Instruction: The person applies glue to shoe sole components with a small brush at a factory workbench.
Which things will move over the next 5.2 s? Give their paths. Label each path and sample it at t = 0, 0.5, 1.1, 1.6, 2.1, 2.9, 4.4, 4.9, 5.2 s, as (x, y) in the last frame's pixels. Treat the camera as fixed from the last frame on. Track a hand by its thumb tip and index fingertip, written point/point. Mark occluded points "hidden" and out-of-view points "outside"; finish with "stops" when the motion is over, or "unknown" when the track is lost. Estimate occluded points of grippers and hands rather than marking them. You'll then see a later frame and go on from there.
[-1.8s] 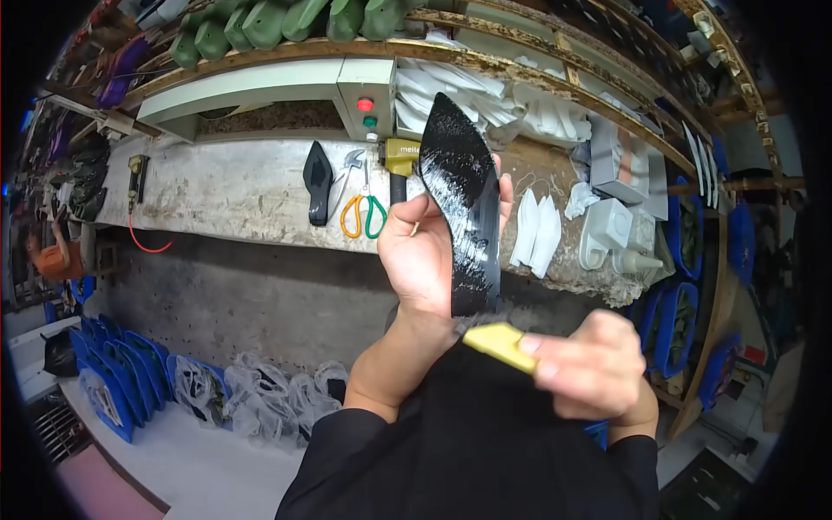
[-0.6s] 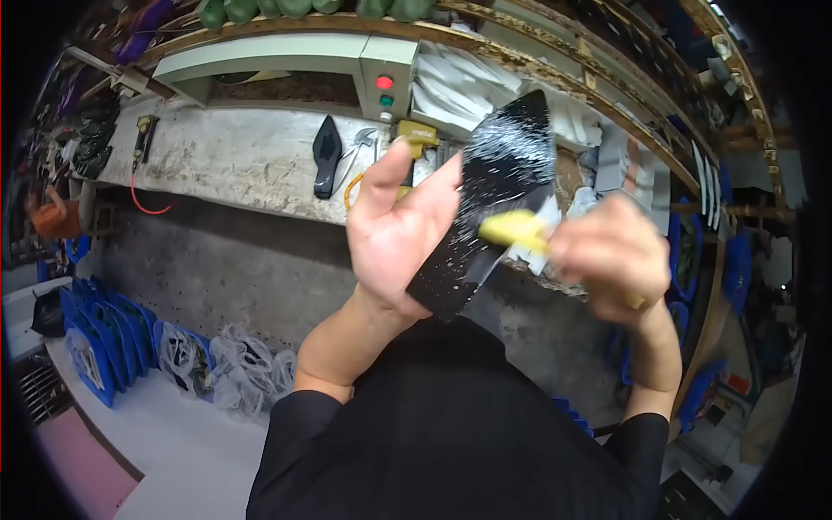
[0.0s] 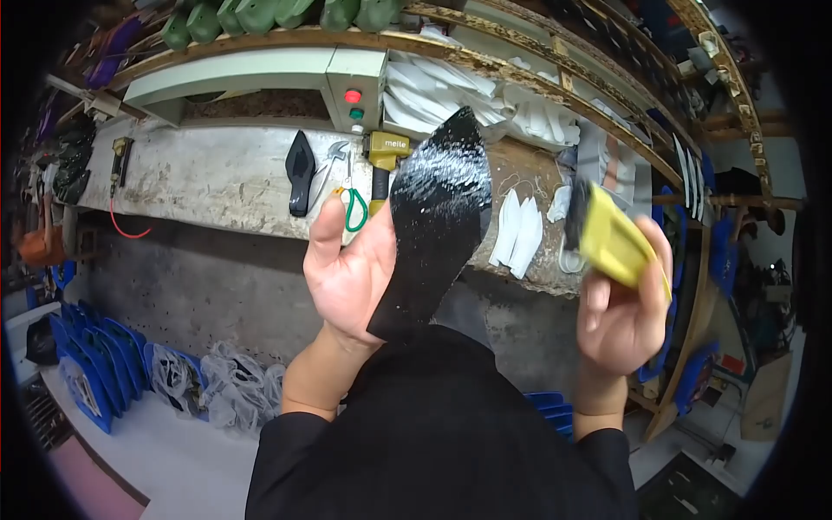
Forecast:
yellow glue brush: (616, 242) (506, 182) (569, 218) (544, 234) (544, 217) (456, 214) (51, 196) (50, 195) (50, 179)
black pointed sole: (434, 224) (437, 230) (504, 228) (485, 227) (484, 224) (389, 255) (36, 254) (34, 245) (29, 227)
white sole insert: (528, 237) (528, 237) (528, 237) (528, 237) (529, 220) (387, 264) (34, 251) (31, 242) (27, 224)
left hand: (330, 199)/(426, 163) (344, 226)/(424, 183) (449, 218)/(494, 187) (462, 221)/(480, 202) (470, 220)/(485, 210) (404, 328)/(386, 220) (30, 260)/(32, 240) (28, 245)/(31, 231) (25, 229)/(28, 216)
right hand: (643, 257)/(639, 227) (518, 204)/(511, 187) (582, 227)/(575, 214) (545, 236)/(544, 227) (548, 218)/(549, 211) (468, 206)/(461, 186) (50, 191)/(51, 189) (48, 192)/(50, 189) (48, 176)/(51, 173)

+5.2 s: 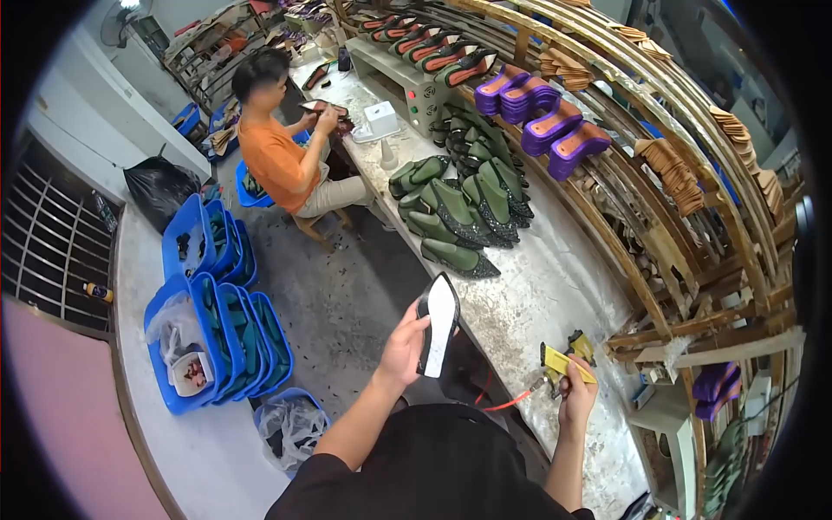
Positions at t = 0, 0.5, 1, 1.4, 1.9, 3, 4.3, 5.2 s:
yellow glue brush: (566, 364) (547, 335) (519, 303) (513, 300) (491, 303) (511, 342) outside outside
black pointed sole: (434, 325) (384, 178) (394, 59) (399, 56) (406, 164) (409, 149) hidden hidden
white sole insert: (441, 322) (388, 177) (397, 56) (402, 55) (409, 164) (409, 149) hidden hidden
stack of black soles: (638, 507) hidden hidden hidden hidden hidden outside hidden
left hand: (430, 322)/(439, 292) (377, 170)/(391, 159) (376, 53)/(401, 38) (387, 47)/(410, 37) (408, 160)/(417, 157) (385, 163)/(382, 145) (618, 514)/(609, 503) unknown
right hand: (573, 363)/(571, 355) (555, 334)/(554, 329) (526, 304)/(529, 300) (517, 301)/(521, 299) (495, 303)/(498, 301) (513, 342)/(520, 338) outside outside

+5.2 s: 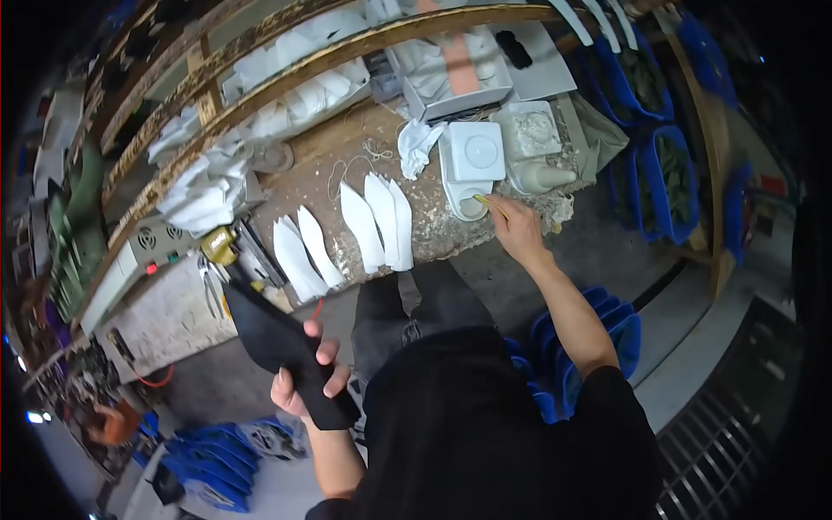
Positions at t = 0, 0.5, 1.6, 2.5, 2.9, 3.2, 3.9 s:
yellow glue brush: (484, 200) (482, 205) (487, 212) (555, 233) (334, 357) (241, 365) (231, 349)
stack of black soles: (286, 351) (280, 319) (439, 195) (391, 287) (314, 328) (256, 361) (235, 407)
left hand: (266, 372)/(287, 311) (262, 365)/(267, 274) (446, 205)/(438, 163) (393, 316)/(399, 268) (325, 384)/(321, 287) (275, 410)/(250, 314) (266, 461)/(222, 377)
right hand: (492, 212)/(490, 200) (489, 206)/(489, 199) (493, 207)/(485, 207) (574, 234)/(562, 217) (373, 366)/(335, 364) (295, 386)/(253, 395) (231, 325)/(207, 308)

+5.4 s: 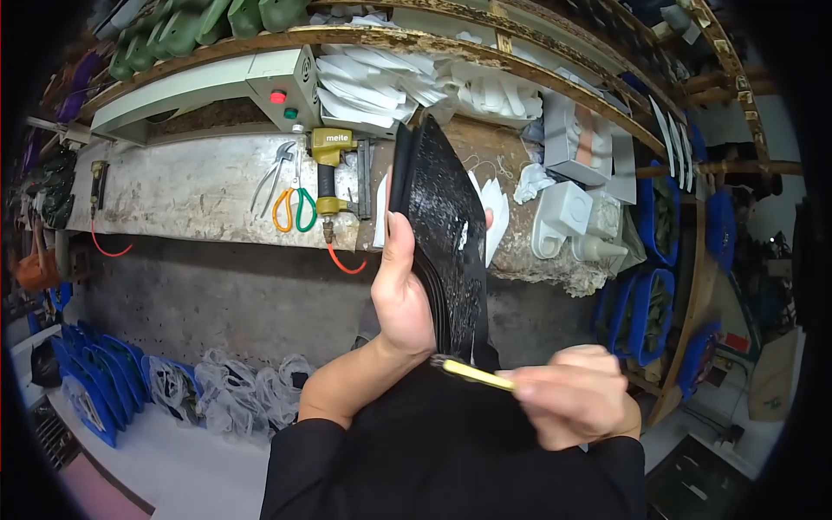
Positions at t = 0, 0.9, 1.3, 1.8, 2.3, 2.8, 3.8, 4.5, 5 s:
yellow glue brush: (484, 377) (466, 344) (462, 207) (485, 234) (489, 321) (499, 218) (593, 196) (709, 223) (663, 289)
stack of black soles: (439, 234) (413, 229) (412, 226) (431, 209) (430, 203) (432, 213) (519, 189) (598, 242) (611, 188)
black pointed sole: hidden hidden hidden hidden hidden hidden (544, 194) (633, 264) (628, 196)
white sole insert: (494, 225) (494, 225) (494, 225) (494, 225) (494, 225) (494, 225) (531, 210) (602, 266) (618, 196)
left hand: (395, 215)/(419, 164) (357, 198)/(416, 165) (366, 191)/(424, 166) (388, 175)/(438, 151) (388, 173)/(428, 151) (412, 196)/(433, 185) (507, 180)/(534, 162) (581, 229)/(624, 213) (606, 159)/(624, 155)
right hand: (513, 381)/(500, 378) (501, 356)/(491, 349) (499, 215)/(492, 216) (502, 229)/(487, 222) (509, 315)/(501, 312) (502, 219)/(500, 211) (599, 197)/(592, 182) (725, 218)/(727, 197) (668, 297)/(675, 287)

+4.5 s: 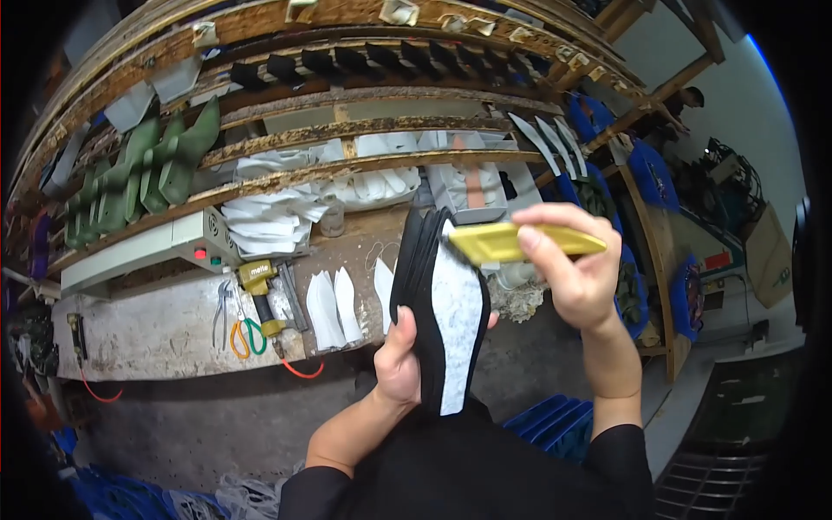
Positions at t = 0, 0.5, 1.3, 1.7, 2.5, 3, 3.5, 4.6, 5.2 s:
yellow glue brush: (514, 242) (530, 303) (545, 199) (541, 188) (493, 299) (479, 297) (508, 292) (481, 291) (502, 298)
stack of black soles: (422, 305) (451, 239) (479, 137) (474, 134) (428, 307) (406, 348) (464, 309) (418, 332) (416, 333)
black pointed sole: (454, 312) (462, 242) (504, 151) (506, 154) (504, 141) stops
white sole insert: (458, 312) (471, 237) (505, 150) (508, 153) (505, 140) stops
left hand: (396, 305)/(446, 267) (432, 220)/(460, 200) (475, 130)/(476, 125) (482, 132)/(471, 121) (406, 294)/(418, 278) (399, 350)/(392, 322) (464, 343)/(462, 287) (421, 396)/(413, 316) (424, 390)/(411, 312)
right hand: (535, 224)/(527, 205) (544, 305)/(541, 296) (525, 197)/(532, 189) (530, 186)/(538, 179) (496, 299)/(494, 297) (485, 296)/(481, 294) (525, 309)/(521, 294) (512, 270)/(503, 256) (518, 297)/(509, 285)

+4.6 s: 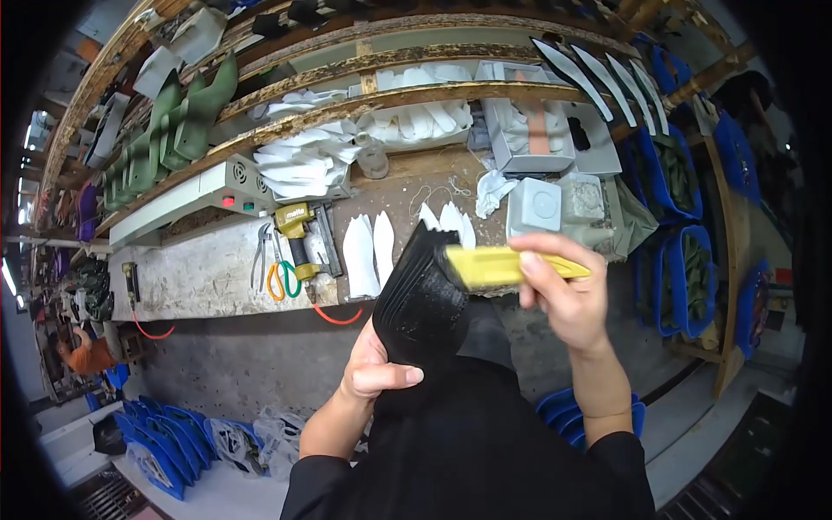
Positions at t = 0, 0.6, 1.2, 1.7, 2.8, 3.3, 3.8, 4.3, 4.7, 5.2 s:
yellow glue brush: (507, 265) (541, 277) (572, 234) (448, 337) (410, 317) (393, 355) (452, 316) (451, 236) (458, 212) (465, 207)
stack of black soles: (421, 305) (419, 306) (437, 307) (425, 306) (389, 276) (352, 285) (373, 277) (390, 248) (390, 243) (395, 234)
white sole insert: (460, 251) (460, 251) (460, 251) (460, 251) (460, 251) (460, 251) (460, 251) (460, 251) (441, 234) (430, 239)
left hand: (411, 384)/(417, 285) (416, 377)/(416, 278) (431, 389)/(431, 278) (385, 329)/(410, 245) (337, 244)/(385, 213) (306, 258)/(348, 222) (316, 262)/(363, 227) (356, 244)/(384, 223) (365, 239)/(387, 222) (372, 238)/(400, 204)
right hand: (556, 241)/(544, 220) (561, 280)/(552, 261) (581, 230)/(566, 205) (479, 381)/(453, 382) (451, 353)/(440, 337) (433, 368)/(414, 362) (484, 308)/(463, 303) (454, 235)/(452, 228) (461, 211)/(459, 204) (474, 207)/(464, 194)

